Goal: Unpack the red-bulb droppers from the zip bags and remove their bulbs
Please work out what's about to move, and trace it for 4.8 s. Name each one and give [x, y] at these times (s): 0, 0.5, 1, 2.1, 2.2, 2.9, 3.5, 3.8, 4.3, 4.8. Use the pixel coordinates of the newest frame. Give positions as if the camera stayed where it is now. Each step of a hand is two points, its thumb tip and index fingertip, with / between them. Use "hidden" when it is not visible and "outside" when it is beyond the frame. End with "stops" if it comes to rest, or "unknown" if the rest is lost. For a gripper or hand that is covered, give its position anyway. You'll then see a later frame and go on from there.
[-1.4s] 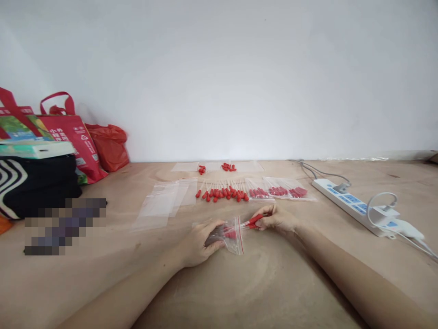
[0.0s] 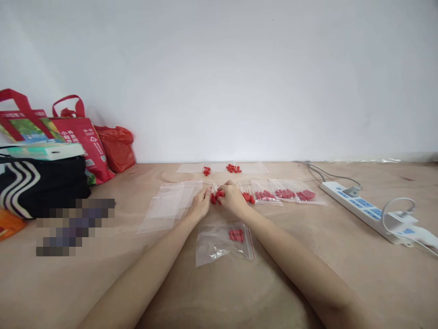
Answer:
clear zip bag: [224, 244] [224, 244] [227, 239] [229, 242] [229, 242] [217, 236] [171, 203] [170, 201] [170, 208] [170, 208]
clear zip bag: [283, 190] [283, 190] [283, 190] [283, 190] [283, 190] [283, 190] [283, 190] [283, 190] [295, 189] [236, 241]
bunch of red-bulb droppers: [231, 236] [231, 236] [230, 234] [256, 226] [265, 218] [231, 193] [233, 193] hidden hidden hidden
left hand: [209, 189]/[214, 189] [213, 201]/[210, 196] [223, 225]/[225, 218] [233, 264]/[239, 233] [233, 266]/[240, 237] [210, 220]/[205, 224] [172, 203]/[169, 192] [184, 209]/[180, 198] [180, 200]/[179, 192] [212, 214]/[215, 206]
right hand: [223, 196]/[217, 193] [255, 230]/[253, 230] [243, 243]/[240, 233] [266, 225]/[260, 220] [276, 212]/[271, 209] [234, 193]/[226, 190] [256, 193]/[254, 189] [283, 201]/[279, 194] [317, 177]/[315, 176] [247, 214]/[250, 219]

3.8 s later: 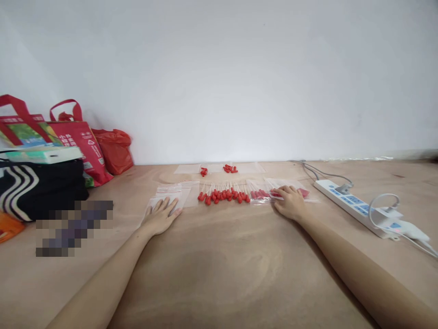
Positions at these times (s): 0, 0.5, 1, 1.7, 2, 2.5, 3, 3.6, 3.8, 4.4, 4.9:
clear zip bag: [276, 189] [286, 188] [228, 238] [229, 249] [228, 252] [227, 252] [226, 250] [227, 252] [229, 252] [230, 252] [233, 243]
left hand: [180, 210]/[177, 199] [176, 201]/[176, 193] [206, 214]/[210, 206] [240, 225]/[246, 228] [242, 226]/[243, 230] [237, 223]/[240, 230] [237, 224]/[237, 229] [244, 237]/[237, 242] [243, 236]/[238, 241] [243, 232]/[236, 239] [231, 254]/[233, 222]
right hand: [277, 200]/[273, 193] [306, 176]/[306, 175] [240, 212]/[244, 217] [241, 232]/[246, 212] [241, 229]/[245, 213] [244, 227]/[244, 216] [247, 238]/[242, 239] [242, 245]/[235, 236] unknown

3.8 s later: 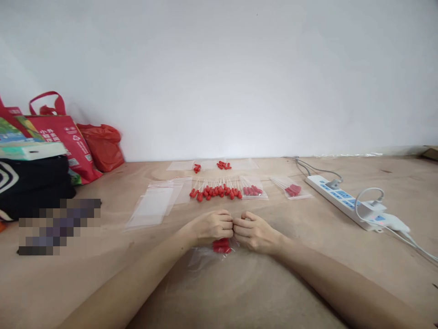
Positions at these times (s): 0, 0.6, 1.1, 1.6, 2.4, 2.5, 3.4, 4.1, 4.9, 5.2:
clear zip bag: [214, 249] [214, 249] [219, 240] [220, 242] [218, 234] [217, 233] [218, 231] [212, 229] [212, 232] [214, 232]
bunch of red-bulb droppers: hidden hidden [221, 232] [222, 231] [222, 229] [221, 226] [231, 218] [245, 182] [237, 190] hidden
bunch of red-bulb droppers: hidden hidden [224, 246] [225, 245] [222, 235] [221, 233] [221, 228] [214, 222] [216, 224] [217, 225]
left hand: [232, 232]/[227, 238] [232, 228]/[225, 236] [219, 251]/[222, 219] [218, 249]/[220, 220] [215, 238]/[218, 221] [214, 238]/[218, 221] [212, 236]/[216, 219] [206, 236]/[210, 217] [207, 240]/[215, 222] [208, 241]/[215, 222]

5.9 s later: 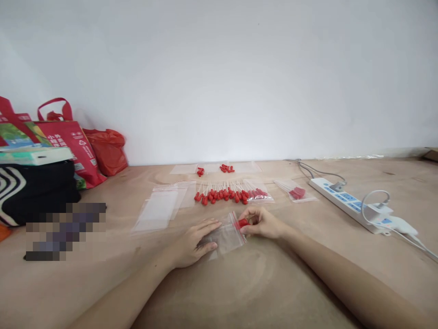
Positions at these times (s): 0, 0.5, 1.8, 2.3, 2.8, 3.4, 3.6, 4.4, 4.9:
clear zip bag: [223, 237] [226, 237] [170, 207] [163, 204] [158, 209] stops
clear zip bag: [257, 191] [257, 191] [261, 189] [254, 205] [227, 239] [231, 237] stops
bunch of red-bulb droppers: [237, 225] [259, 181] [245, 192] hidden hidden hidden hidden hidden hidden
left hand: [216, 245]/[222, 225] [225, 234]/[225, 217] [163, 215]/[173, 204] [181, 208]/[178, 192] [234, 243]/[233, 213] [236, 224]/[246, 216] [237, 225]/[245, 220] stops
right hand: [242, 231]/[242, 223] [261, 184]/[261, 181] [268, 181]/[267, 184] [260, 191]/[263, 195] [238, 218]/[239, 214] [242, 231]/[240, 215] stops

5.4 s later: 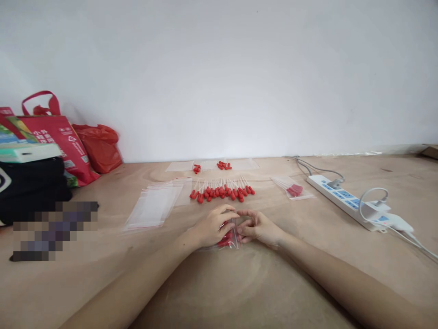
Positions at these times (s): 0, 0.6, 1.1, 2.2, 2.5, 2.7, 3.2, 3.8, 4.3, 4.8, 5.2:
clear zip bag: [223, 237] [220, 240] [219, 240] [216, 247] [217, 247] [220, 241] [227, 235] [224, 235] [221, 233] [222, 230] [221, 224]
bunch of red-bulb droppers: hidden hidden hidden hidden hidden hidden [229, 229] [227, 228] [231, 226] [235, 224] [233, 220]
bunch of red-bulb droppers: hidden hidden hidden hidden hidden hidden [231, 241] [228, 238] [226, 237] [227, 235] [223, 229]
left hand: [232, 224]/[241, 220] [236, 226]/[236, 230] [234, 223]/[232, 229] [233, 226]/[228, 231] [232, 222]/[230, 226] [231, 219]/[234, 213] [222, 257]/[230, 224] [220, 248]/[227, 226] [218, 240]/[220, 215] [216, 238]/[216, 214] [216, 236]/[213, 225]
right hand: [237, 233]/[235, 215] [235, 228]/[238, 210] [229, 221]/[235, 228] [231, 225]/[239, 231] [232, 220]/[239, 227] [236, 221]/[240, 219] [241, 237]/[239, 230] [238, 243]/[230, 223] [237, 243]/[233, 230] [235, 244]/[238, 228] [234, 227]/[235, 222]

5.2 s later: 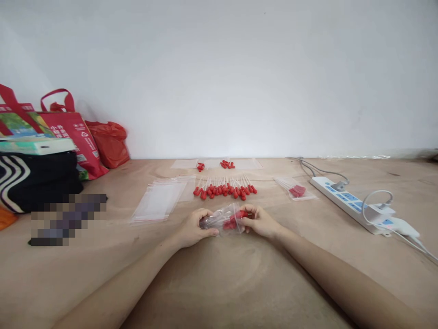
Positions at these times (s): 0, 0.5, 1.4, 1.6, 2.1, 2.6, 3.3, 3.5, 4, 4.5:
clear zip bag: [223, 220] [219, 220] [219, 220] [218, 219] [214, 221] [214, 223] [220, 222] [219, 223] [209, 215] [163, 198]
bunch of red-bulb droppers: [235, 216] [248, 208] [256, 188] stops
bunch of red-bulb droppers: [225, 225] [220, 226] [219, 225] [219, 224] [219, 225] [220, 227] [248, 211] [271, 182] [261, 190] [261, 189]
left hand: [218, 231]/[215, 220] [216, 226]/[206, 211] [213, 229]/[215, 221] [214, 229]/[215, 219] [215, 234]/[221, 219] [217, 234]/[220, 211] [216, 233]/[221, 219] [210, 219]/[210, 220] [196, 206]/[194, 209] [154, 199]/[145, 198]
right hand: [236, 222]/[237, 218] [253, 208]/[254, 206] [251, 194]/[255, 183] [252, 194]/[258, 183] [234, 222]/[231, 223] [226, 232]/[223, 226] [255, 213]/[252, 207] [275, 188]/[275, 182] [267, 196]/[258, 188] [285, 191]/[295, 185]

